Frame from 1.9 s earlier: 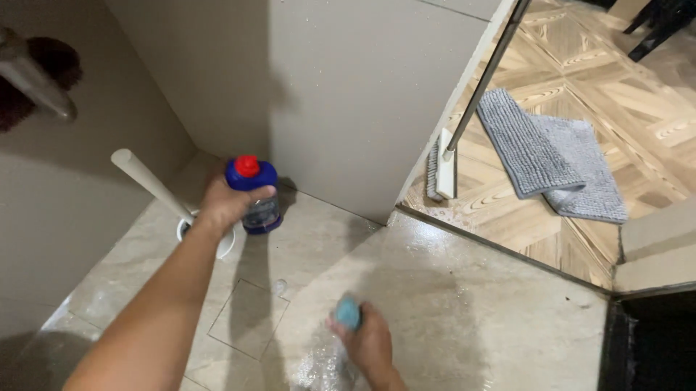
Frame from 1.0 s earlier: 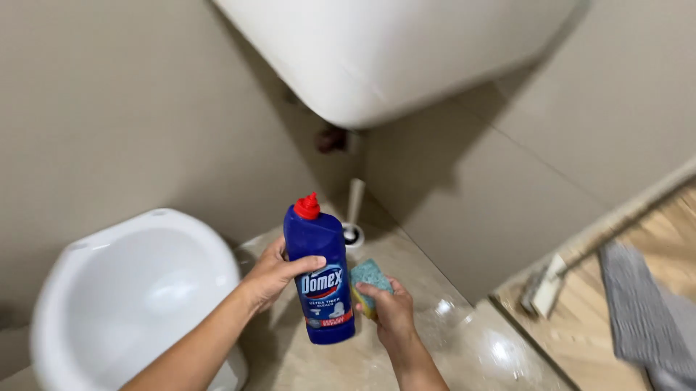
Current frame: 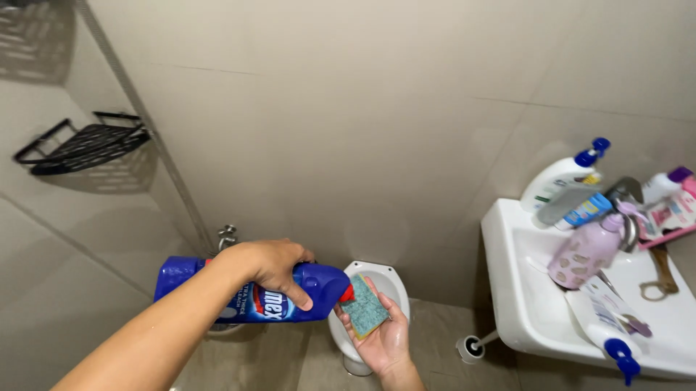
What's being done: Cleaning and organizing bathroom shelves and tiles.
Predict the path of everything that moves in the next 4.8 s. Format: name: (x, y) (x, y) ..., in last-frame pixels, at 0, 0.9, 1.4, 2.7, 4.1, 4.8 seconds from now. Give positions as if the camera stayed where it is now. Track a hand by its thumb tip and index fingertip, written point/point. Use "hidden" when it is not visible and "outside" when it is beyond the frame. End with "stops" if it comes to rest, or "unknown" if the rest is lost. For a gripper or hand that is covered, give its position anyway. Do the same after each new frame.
blue Domex cleaner bottle with red cap: (257, 293) (78, 296) (198, 224) (289, 295) (245, 261) hidden
yellow and green sponge: (364, 306) (256, 272) (284, 240) (308, 309) (273, 236) (80, 86)
left hand: (305, 310)/(307, 267) (161, 303)/(162, 256) (228, 257)/(223, 228) (291, 309)/(291, 299) (227, 230)/(221, 230) (72, 117)/(88, 118)
right hand: (382, 293)/(364, 275) (262, 260)/(261, 248) (297, 227)/(285, 221) (316, 308)/(312, 301) (280, 231)/(279, 224) (85, 69)/(90, 65)

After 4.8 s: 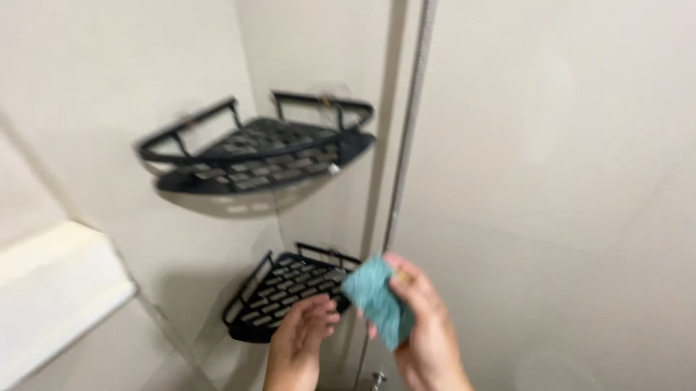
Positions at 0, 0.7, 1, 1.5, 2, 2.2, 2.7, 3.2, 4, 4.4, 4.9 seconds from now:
yellow and green sponge: (380, 300) (258, 125) (255, 138) (266, 126) (284, 131) (212, 134) (206, 143) (191, 125) (64, 91) outside outside
left hand: (319, 312)/(326, 303) (217, 208)/(242, 197) (240, 196)/(254, 189) (229, 188)/(246, 176) (170, 154)/(165, 135) (168, 151)/(178, 138) (165, 150)/(146, 126) (133, 153)/(83, 99) (51, 174)/(13, 141) (105, 157)/(71, 121) outside
right hand: (401, 279)/(386, 258) (285, 143)/(253, 122) (271, 153)/(244, 140) (278, 136)/(262, 127) (286, 140)/(265, 127) (242, 147)/(215, 134) (233, 153)/(217, 135) (189, 112)/(195, 110) (76, 91)/(82, 73) (58, 14)/(58, 0) outside

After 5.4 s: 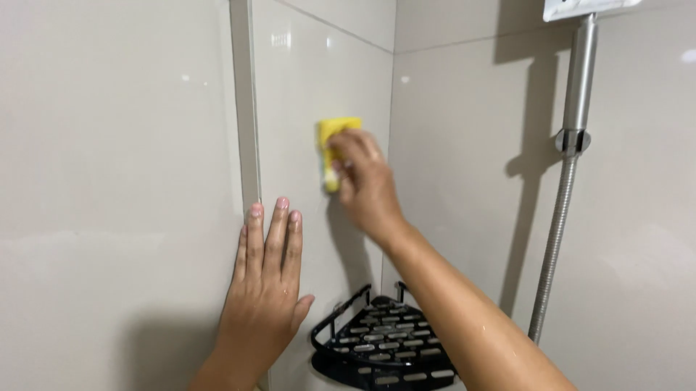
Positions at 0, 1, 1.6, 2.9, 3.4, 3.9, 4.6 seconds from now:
yellow and green sponge: (338, 149) (306, 237) (278, 210) (473, 94) (459, 236) (434, 245) (397, 272)
left hand: (315, 296)/(296, 212) (281, 161)/(252, 95) (212, 149)/(219, 95) (375, 247)/(364, 205) (376, 257)/(372, 221) (401, 278)/(398, 246) (399, 332)/(384, 326)
right hand: (339, 175)/(326, 154) (310, 270)/(302, 242) (285, 241)/(275, 220) (447, 148)/(452, 103) (453, 271)/(439, 265) (449, 272)/(425, 264) (410, 294)/(397, 296)

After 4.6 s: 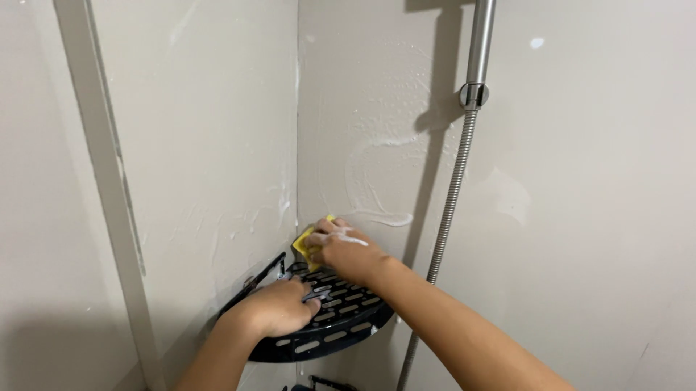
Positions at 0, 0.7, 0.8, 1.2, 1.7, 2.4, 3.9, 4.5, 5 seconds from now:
yellow and green sponge: (313, 241) (432, 319) (420, 346) (563, 291) (519, 164) (425, 334) (337, 318) (343, 366) (358, 378)
left hand: (318, 301)/(303, 298) (410, 290)/(399, 277) (437, 296)/(429, 277) (481, 270)/(477, 267) (458, 251)/(460, 259) (401, 358)/(406, 357) (352, 339)/(353, 328) (343, 361)/(335, 352) (361, 376)/(350, 363)
right hand: (328, 262)/(315, 265) (452, 356)/(427, 323) (438, 371)/(424, 352) (558, 332)/(554, 308) (496, 228)/(494, 182) (436, 377)/(415, 338) outside outside/(406, 373) outside/(418, 390)

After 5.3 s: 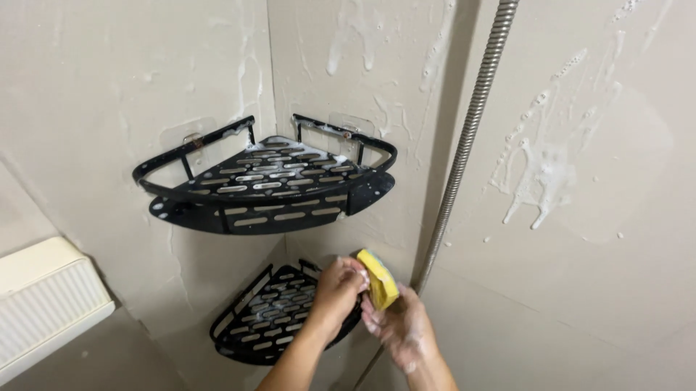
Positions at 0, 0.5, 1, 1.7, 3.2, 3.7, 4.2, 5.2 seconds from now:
yellow and green sponge: (377, 279) (428, 179) (387, 167) (344, 177) (78, 180) (178, 231) (336, 207) (157, 145)
left hand: (363, 277)/(364, 272) (295, 245)/(307, 221) (286, 221)/(311, 225) (231, 206)/(234, 203) (52, 209)/(87, 198) (80, 210)/(88, 194) (102, 202)/(128, 202) (48, 193)/(91, 183)
right hand: (400, 289)/(376, 291) (404, 222)/(434, 188) (376, 196)/(391, 163) (350, 188)/(339, 171) (91, 217)/(101, 188) (170, 229)/(193, 228) (336, 216)/(311, 193) (143, 116)/(162, 129)

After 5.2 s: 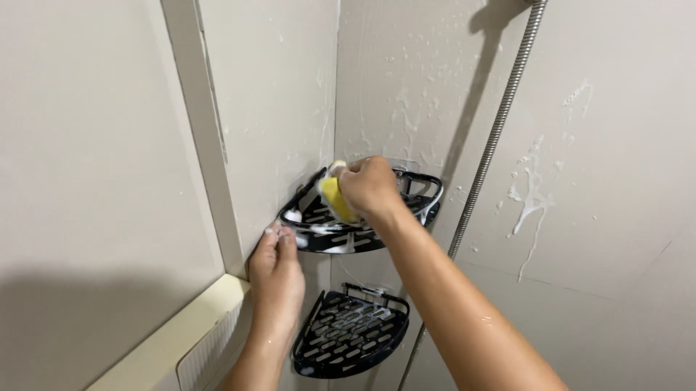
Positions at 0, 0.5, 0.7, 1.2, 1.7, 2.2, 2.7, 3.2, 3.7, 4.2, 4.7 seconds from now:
yellow and green sponge: (335, 194) (310, 192) (321, 165) (306, 241) (362, 262) (394, 234) (444, 238) (454, 203) (482, 170) (402, 205) (399, 203)
left hand: (285, 232)/(289, 225) (291, 234)/(295, 224) (290, 254)/(287, 233) (267, 253)/(286, 234) (336, 266)/(333, 249) (372, 259)/(361, 244) (388, 261)/(379, 252) (418, 231)/(411, 231) (422, 225)/(380, 239) (401, 240)/(355, 227) (370, 260)/(335, 179)
right hand: (333, 177)/(332, 184) (300, 189)/(312, 182) (320, 165)/(321, 161) (295, 289)/(284, 251) (376, 287)/(366, 262) (402, 257)/(395, 238) (456, 264)/(448, 240) (470, 233)/(460, 213) (498, 187)/(481, 167) (392, 205)/(396, 200) (380, 203)/(386, 207)

